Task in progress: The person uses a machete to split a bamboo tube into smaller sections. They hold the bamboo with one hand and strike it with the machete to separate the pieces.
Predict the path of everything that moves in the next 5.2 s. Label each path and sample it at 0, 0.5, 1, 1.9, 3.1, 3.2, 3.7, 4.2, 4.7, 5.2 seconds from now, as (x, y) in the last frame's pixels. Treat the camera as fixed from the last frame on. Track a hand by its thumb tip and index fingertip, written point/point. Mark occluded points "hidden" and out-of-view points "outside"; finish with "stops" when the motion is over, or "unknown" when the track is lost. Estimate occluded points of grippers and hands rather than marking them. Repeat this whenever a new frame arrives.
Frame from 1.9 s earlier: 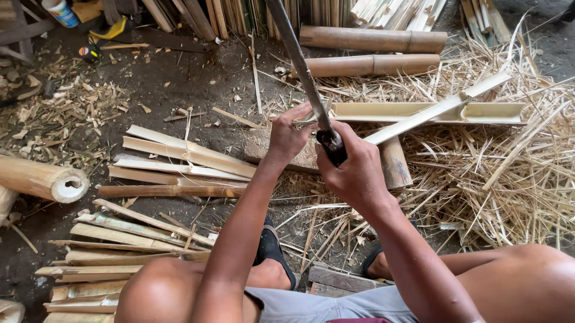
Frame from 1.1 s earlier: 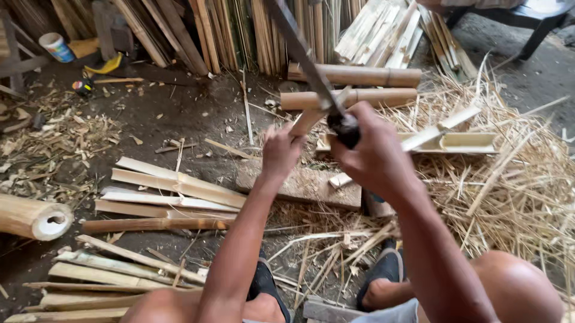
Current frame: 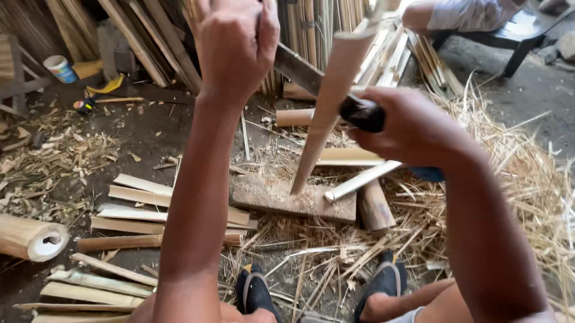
machete with blue handle: (310, 79) (306, 129) (337, 133) (289, 202) (289, 202) (289, 202) (289, 202) (289, 202) (285, 210) (361, 133)
curved split bamboo piece: (328, 108) (315, 120) (349, 107) (313, 117) (350, 155) (314, 159) (161, 197) (181, 200) stops
pale bamboo strip: (382, 170) (382, 170) (382, 170) (382, 170) (344, 139) (308, 150) (152, 196) (174, 210) stops
left hand: (259, 18)/(256, 33) (344, 108)/(335, 90) (383, 94)/(373, 88) (326, 79)/(324, 77) (329, 195)/(330, 187) (301, 197)/(302, 190) (187, 214)/(191, 215) (210, 198)/(189, 205) (252, 198)/(247, 193) (325, 149)/(322, 143)
right hand: (337, 130)/(331, 107) (325, 163)/(328, 165) (349, 166)/(357, 171) (299, 191)/(330, 159) (334, 184)/(341, 175) (312, 190)/(317, 177) (199, 213)/(198, 196) (242, 196)/(242, 190) (315, 227)/(310, 210) (368, 178)/(371, 165)

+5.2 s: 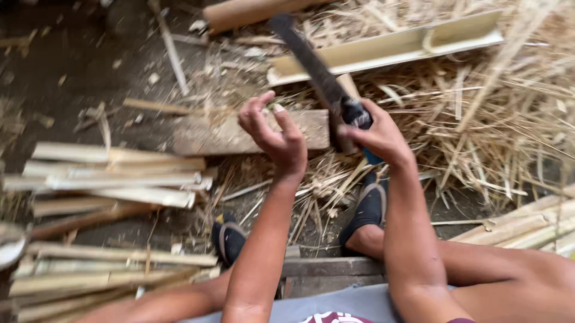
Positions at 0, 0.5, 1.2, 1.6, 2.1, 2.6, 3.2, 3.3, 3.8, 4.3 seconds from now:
machete with blue handle: (325, 83) (494, 52) (448, 105) outside outside outside hidden (61, 149) (121, 151) (237, 84)
half bamboo tube: (386, 49) (370, 64) (247, 92) (232, 157) (233, 149) (234, 144) (222, 102) (220, 100) (175, 107) (248, 57)
left hand: (277, 110)/(271, 100) (400, 76)/(396, 69) (284, 100)/(239, 72) (263, 152)/(222, 137) (260, 147)/(240, 132) (264, 147)/(223, 126) (241, 135)/(180, 95) (207, 132)/(163, 92) outside (305, 52)/outside
right hand: (345, 134)/(348, 112) (427, 99)/(435, 102) (348, 146)/(363, 127) (264, 245)/(266, 227) (252, 249)/(240, 217) (251, 251)/(250, 221) (282, 186)/(290, 163) (276, 144)/(275, 126) (238, 134)/(235, 109) (288, 122)/(293, 123)

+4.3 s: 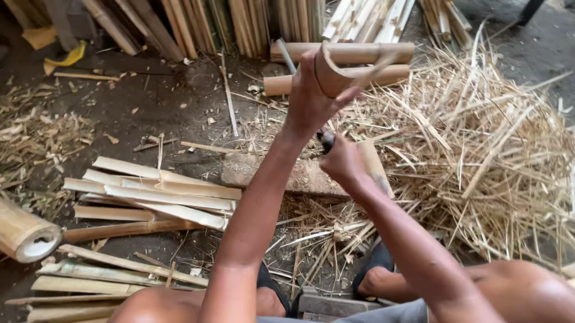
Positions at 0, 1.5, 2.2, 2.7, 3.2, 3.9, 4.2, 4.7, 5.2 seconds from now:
machete with blue handle: (310, 108) (300, 182) (302, 132) (274, 126) (270, 125) (285, 89) (255, 77) (285, 110) (294, 106)
half bamboo tube: (325, 90) (231, 94) (245, 131) (277, 158) (279, 158) (279, 123) (262, 113) (281, 98) (287, 80)
pale bamboo strip: (373, 72) (356, 157) stops
pale bamboo strip: hidden hidden hidden hidden hidden hidden hidden (294, 66) (310, 44)
left hand: (361, 91)/(324, 51) (236, 81)/(219, 46) (267, 134)/(242, 114) (280, 157)/(283, 146) (282, 157)/(284, 146) (266, 140)/(253, 113) (214, 40)/(203, 14) (231, 82)/(221, 64) (313, 75)/(287, 46)
right hand: (329, 148)/(333, 150) (306, 204)/(310, 196) (301, 186)/(305, 175) (296, 202)/(299, 178) (298, 200)/(300, 171) (317, 161)/(325, 150) (290, 131)/(290, 114) (288, 141)/(292, 132) (308, 161)/(316, 160)

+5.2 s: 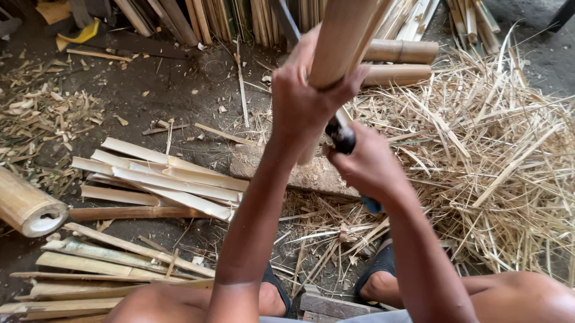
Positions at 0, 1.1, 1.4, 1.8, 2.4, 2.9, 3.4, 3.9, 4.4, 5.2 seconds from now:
machete with blue handle: (323, 99) (322, 174) (319, 176) (320, 176) (320, 179) (321, 169) (331, 185) (333, 180) (489, 185) (412, 170)
half bamboo tube: (328, 72) (302, 78) (306, 91) (304, 96) (298, 100) (284, 94) (265, 109) (282, 104) (427, 147) (352, 158)
pale bamboo strip: (349, 121) (349, 121) (349, 121) (349, 121) (349, 121) (349, 121) (349, 121) (349, 121) (349, 121) (383, 136)
pale bamboo strip: (368, 36) (341, 76) (340, 83) (335, 85) (341, 86) (434, 119) (434, 119) (434, 119) (481, 132) (363, 144)
left hand: (357, 70)/(332, 35) (337, 93)/(331, 84) (334, 97)/(329, 103) (337, 103)/(330, 90) (333, 112)/(333, 110) (315, 95)/(317, 100) (307, 138)/(305, 136) (316, 137)/(309, 129) (391, 166)/(386, 149) (369, 192)/(365, 198)
right hand: (332, 158)/(339, 157) (325, 197)/(330, 193) (324, 198)/(329, 190) (320, 191)/(326, 182) (323, 200)/(328, 196) (324, 196)/(326, 201) (334, 207)/(337, 205) (335, 209)/(341, 210) (436, 187)/(434, 190) (389, 196)/(395, 199)

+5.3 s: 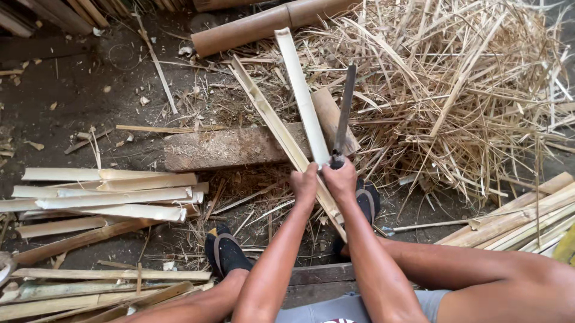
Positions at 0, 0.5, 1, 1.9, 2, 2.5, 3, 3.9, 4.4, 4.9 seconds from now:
machete with blue handle: (342, 126) (215, 138) (105, 186) (275, 78) (278, 75) (253, 63) (239, 29) (264, 62) (256, 124) (282, 148)
half bamboo tube: (283, 139) (148, 176) (73, 234) stops
pale bamboo strip: (304, 103) (141, 142) (77, 213) (94, 220) (94, 220) (94, 220) (94, 220) hidden hidden hidden
pale bamboo strip: (277, 130) (108, 173) (27, 242) hidden hidden hidden hidden hidden hidden hidden
whole bamboo tube: (271, 22) (271, 22) (271, 22) (271, 22) (271, 22) (271, 22) (276, 17) (171, 86) (193, 111) (196, 123)
left hand: (314, 165)/(314, 170) (213, 185)/(214, 186) (129, 207)/(129, 230) (251, 109)/(254, 105) (253, 104)/(257, 101) (234, 84)/(237, 82) (200, 43)/(169, 46) (106, 61)/(105, 88) (137, 135)/(77, 73) (140, 138)/(99, 122)
right hand: (326, 163)/(333, 163) (220, 184)/(226, 176) (136, 210)/(140, 202) (265, 117)/(272, 124) (266, 113)/(272, 120) (247, 97)/(253, 102) (231, 62)/(240, 66) (253, 100)/(261, 103) (267, 174)/(277, 166) (295, 189)/(301, 186)

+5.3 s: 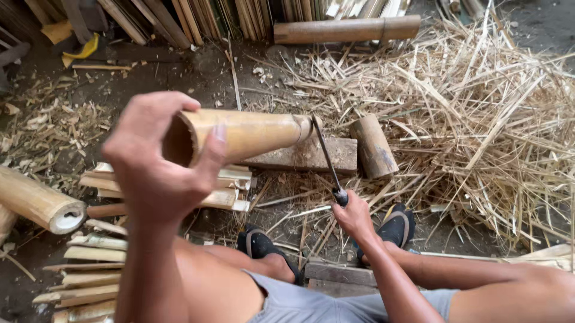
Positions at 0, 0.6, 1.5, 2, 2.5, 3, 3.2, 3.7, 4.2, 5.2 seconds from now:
machete with blue handle: (329, 166) (302, 159) (312, 159) (330, 159) (336, 166) (311, 167) (331, 171) (333, 172) (293, 148) (337, 163)
whole bamboo tube: (247, 135) (260, 162) (249, 164) (252, 167) (220, 147) (241, 146) (233, 145) (236, 146) (220, 131) (234, 129)
left hand: (215, 124)/(196, 109) (223, 157)/(216, 142) (200, 157)/(197, 142) (209, 162)/(207, 142) (132, 134)/(83, 92) (198, 140)/(149, 101) (191, 130)/(149, 100) (194, 123)/(148, 99) (161, 112)/(121, 106) (180, 115)/(145, 84)
right hand: (335, 199)/(342, 196) (307, 189)/(313, 181) (312, 190)/(317, 184) (328, 185)/(331, 179) (343, 193)/(349, 189) (318, 204)/(322, 197) (335, 203)/(335, 197) (339, 205)/(341, 201) (306, 205)/(308, 196) (339, 195)/(349, 186)

